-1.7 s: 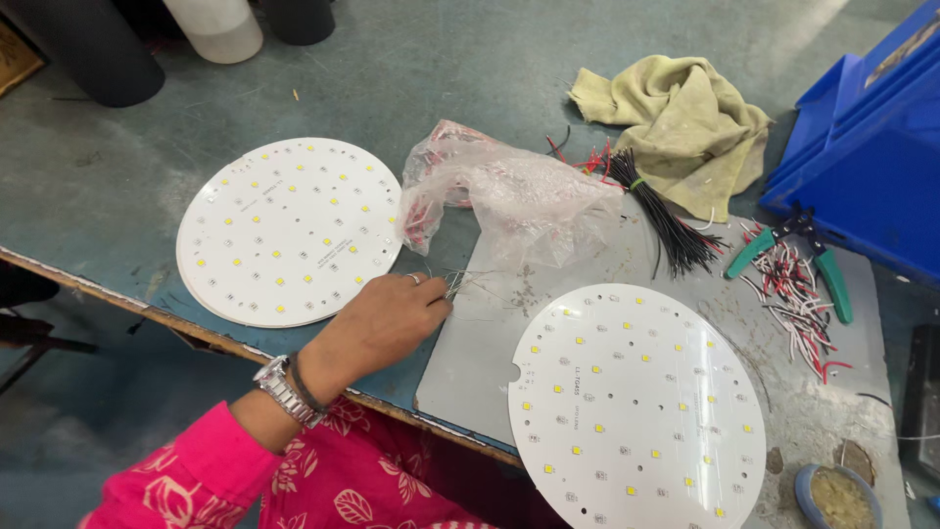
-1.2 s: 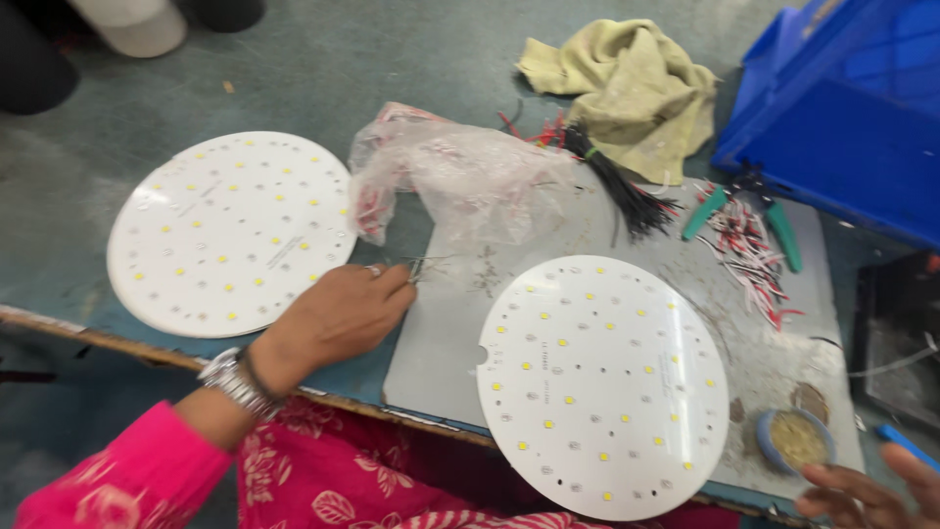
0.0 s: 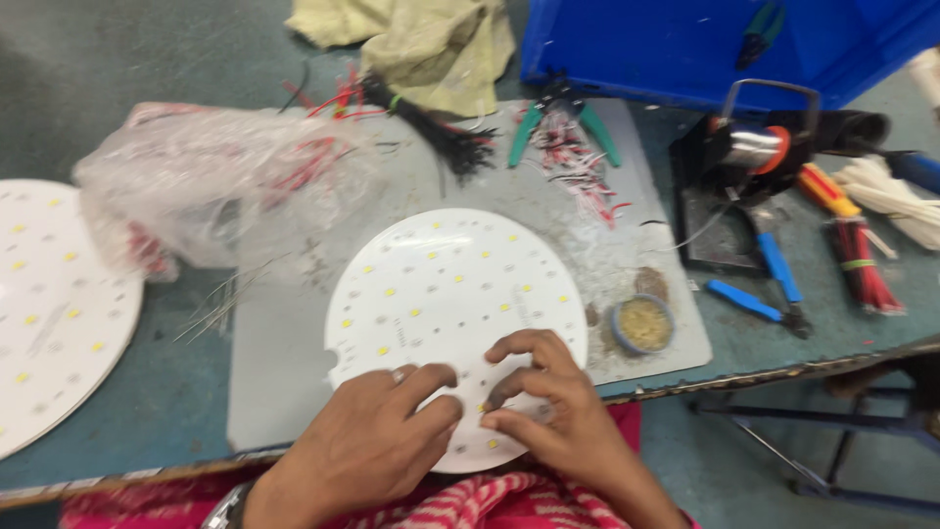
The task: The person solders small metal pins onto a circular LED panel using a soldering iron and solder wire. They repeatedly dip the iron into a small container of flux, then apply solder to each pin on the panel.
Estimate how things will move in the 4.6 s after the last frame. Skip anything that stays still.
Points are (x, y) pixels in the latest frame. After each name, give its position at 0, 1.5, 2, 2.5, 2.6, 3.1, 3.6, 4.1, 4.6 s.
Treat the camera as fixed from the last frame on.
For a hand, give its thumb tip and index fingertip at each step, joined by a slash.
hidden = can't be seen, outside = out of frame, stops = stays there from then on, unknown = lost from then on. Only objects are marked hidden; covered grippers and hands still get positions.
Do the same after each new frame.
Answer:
thin metal wire piece: hidden (504, 415) (500, 412) (499, 406) (500, 404) (506, 407) (522, 430) (514, 429) (512, 409)
left hand: (440, 435)/(441, 417) (489, 425)/(477, 446) (491, 427)/(480, 445) (490, 420)/(481, 440) (489, 419)/(482, 438) (491, 421)/(487, 436) (501, 440)/(499, 445) (497, 436)/(489, 446) (488, 426)/(481, 441)
right hand: (487, 429)/(497, 409) (509, 426)/(527, 408) (522, 416)/(514, 406) (523, 408)/(512, 398) (524, 408)/(511, 396) (526, 413)/(522, 376) (555, 427)/(535, 425) (545, 420)/(534, 428) (538, 416)/(539, 392)

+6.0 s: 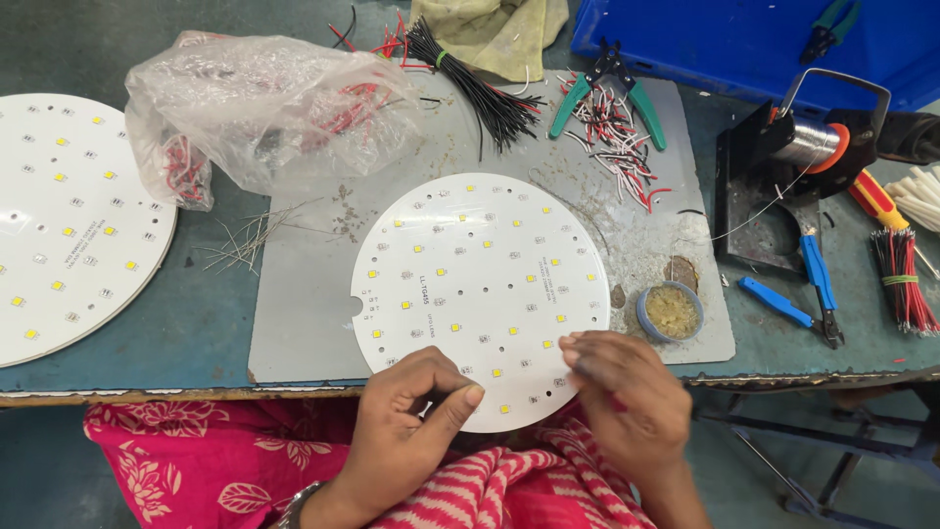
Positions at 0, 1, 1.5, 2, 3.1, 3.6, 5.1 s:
thin metal wire piece: (507, 376) (515, 410) (528, 428) (527, 444) (534, 439) (530, 435) (378, 365)
small blue flux container: (670, 312) (670, 312) (670, 312) (670, 312) (670, 312) (670, 312) (675, 291)
left hand: (477, 397)/(467, 403) (491, 419)/(486, 413) (501, 439)/(494, 429) (508, 459)/(506, 443) (506, 458)/(504, 439) (503, 451)/(500, 438) (363, 378)/(354, 375)
right hand: (562, 375)/(567, 355) (561, 414)/(580, 392) (551, 428)/(568, 420) (527, 461)/(556, 436) (523, 465)/(558, 426) (534, 447)/(536, 420) (645, 311)/(743, 246)

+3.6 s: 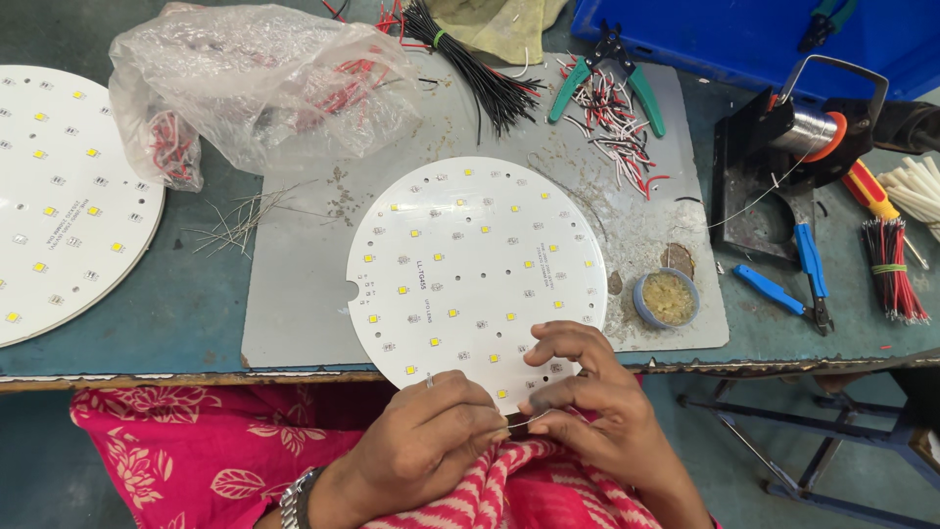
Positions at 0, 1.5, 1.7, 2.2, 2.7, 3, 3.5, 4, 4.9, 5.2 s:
thin metal wire piece: (526, 422) (373, 352) (331, 360) (350, 308) (381, 362) (359, 350) (443, 386) (461, 368) (491, 381) (494, 382)
small blue flux container: (665, 298) (670, 283) (706, 282) (626, 238) (669, 320) (643, 323) (484, 370) (474, 367) (480, 376) (485, 374)
left hand: (499, 438)/(496, 425) (358, 365)/(349, 362) (316, 377)/(310, 372) (327, 323)/(317, 313) (352, 389)/(345, 378) (337, 373)/(324, 367) (435, 392)/(417, 391) (456, 405)/(441, 396) (494, 410)/(485, 393) (494, 417)/(485, 402)
right hand: (530, 434)/(531, 407) (639, 301)/(738, 235) (679, 293)/(796, 243) (628, 273)/(801, 216) (659, 314)/(824, 298) (634, 331)/(812, 282) (505, 380)/(626, 334) (477, 373)/(584, 361) (471, 384)/(583, 391) (478, 381)/(590, 380)

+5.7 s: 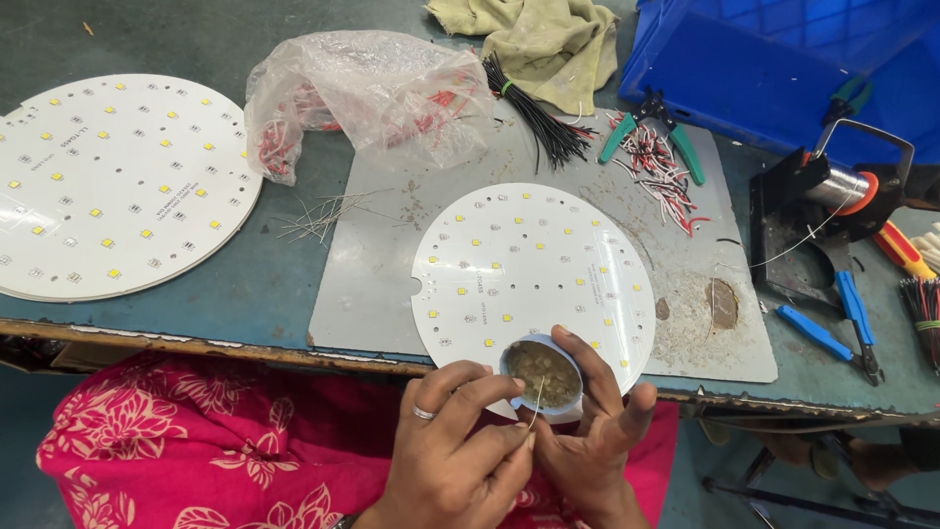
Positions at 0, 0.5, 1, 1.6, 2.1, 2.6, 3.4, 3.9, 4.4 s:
thin metal wire piece: (538, 403) (508, 389) (496, 396) (450, 386) (398, 342) (490, 313) (528, 345) (543, 352) (558, 316)
small blue flux container: (542, 376) (549, 379) (555, 379) (661, 354) (758, 311) (740, 298) stops
blue soldering iron: hidden hidden hidden hidden hidden hidden outside outside (865, 469)
left hand: (527, 442)/(518, 434) (476, 408)/(476, 405) (467, 407)/(468, 407) (415, 403)/(417, 395) (366, 362)/(365, 353) (446, 334)/(451, 314) (487, 354)/(491, 343) (503, 360)/(509, 346) (535, 317)/(539, 306)
right hand: (519, 402)/(647, 388) (528, 410)/(674, 370) (535, 411)/(684, 371) (627, 388)/(799, 377) (723, 359)/(873, 324) outside outside outside (922, 489)/(879, 452)

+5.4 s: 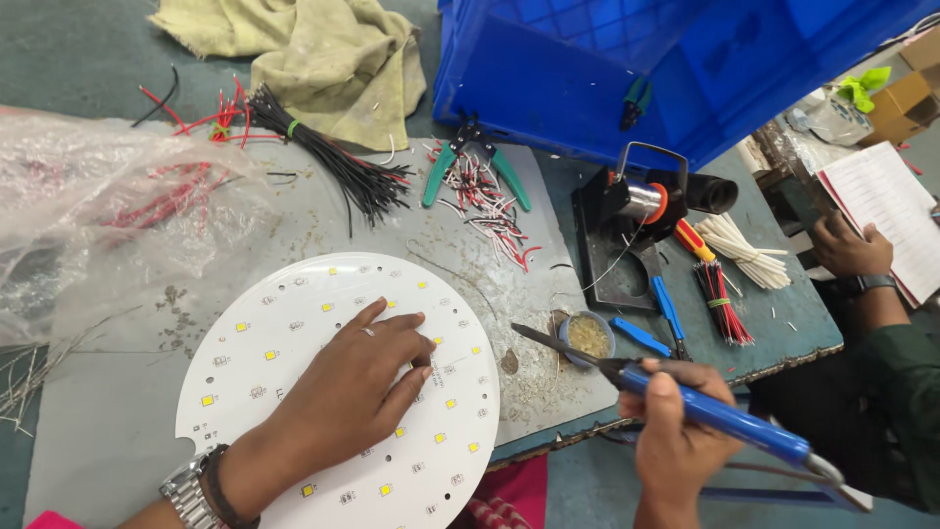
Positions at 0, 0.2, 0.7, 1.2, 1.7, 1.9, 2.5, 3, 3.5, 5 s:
thin metal wire piece: (451, 363) (456, 362) (449, 359) (452, 362) (455, 364) (430, 329) (450, 381) (463, 391) (468, 388) (475, 385)
blue soldering iron: (683, 400) (669, 394) (666, 393) (663, 383) (716, 381) (716, 391) (702, 418) (689, 419) (689, 423) (689, 415)
left hand: (422, 372)/(426, 357) (424, 380)/(426, 367) (420, 381)/(420, 366) (427, 384)/(425, 368) (431, 380)/(429, 369) (406, 350)/(406, 338) (419, 404)/(421, 389) (437, 407)/(439, 392) (442, 407)/(442, 392) (452, 401)/(455, 383)
right hand: (664, 374)/(659, 367) (641, 367)/(641, 364) (645, 367)/(645, 365) (642, 357)/(642, 358) (733, 367)/(716, 376) (736, 382)/(713, 390) (721, 413)/(699, 416) (691, 403)/(672, 398) (668, 402)/(657, 403) (654, 392)/(651, 388)

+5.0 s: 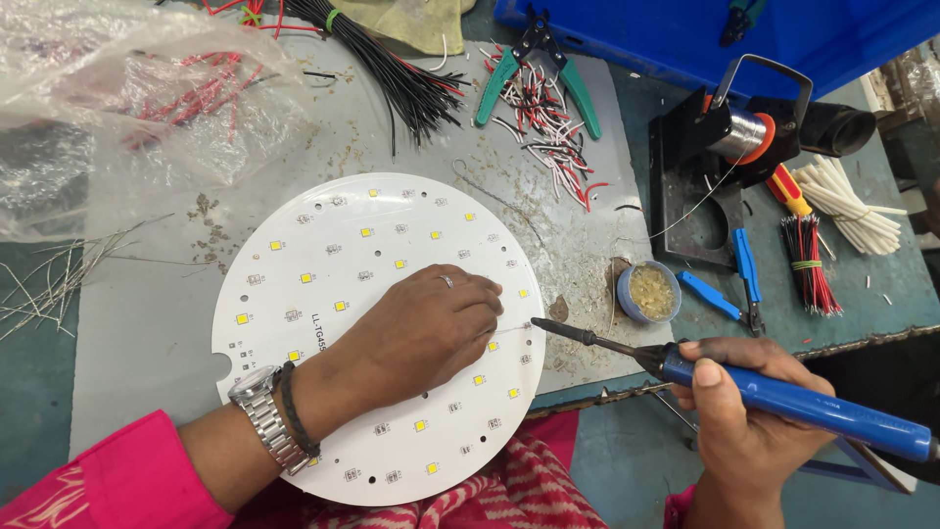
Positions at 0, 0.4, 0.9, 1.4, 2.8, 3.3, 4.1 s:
blue soldering iron: (742, 385) (738, 386) (736, 389) (733, 393) outside (909, 178) (907, 175)
blue-handled cutters: (733, 285) (733, 285) (733, 285) (733, 285) (733, 285) (733, 285) (725, 318)
right hand: (705, 357)/(700, 352) (701, 358)/(699, 354) (695, 360)/(694, 354) (686, 366)/(689, 358) outside (843, 193)/(899, 183) (703, 321)/(771, 268)

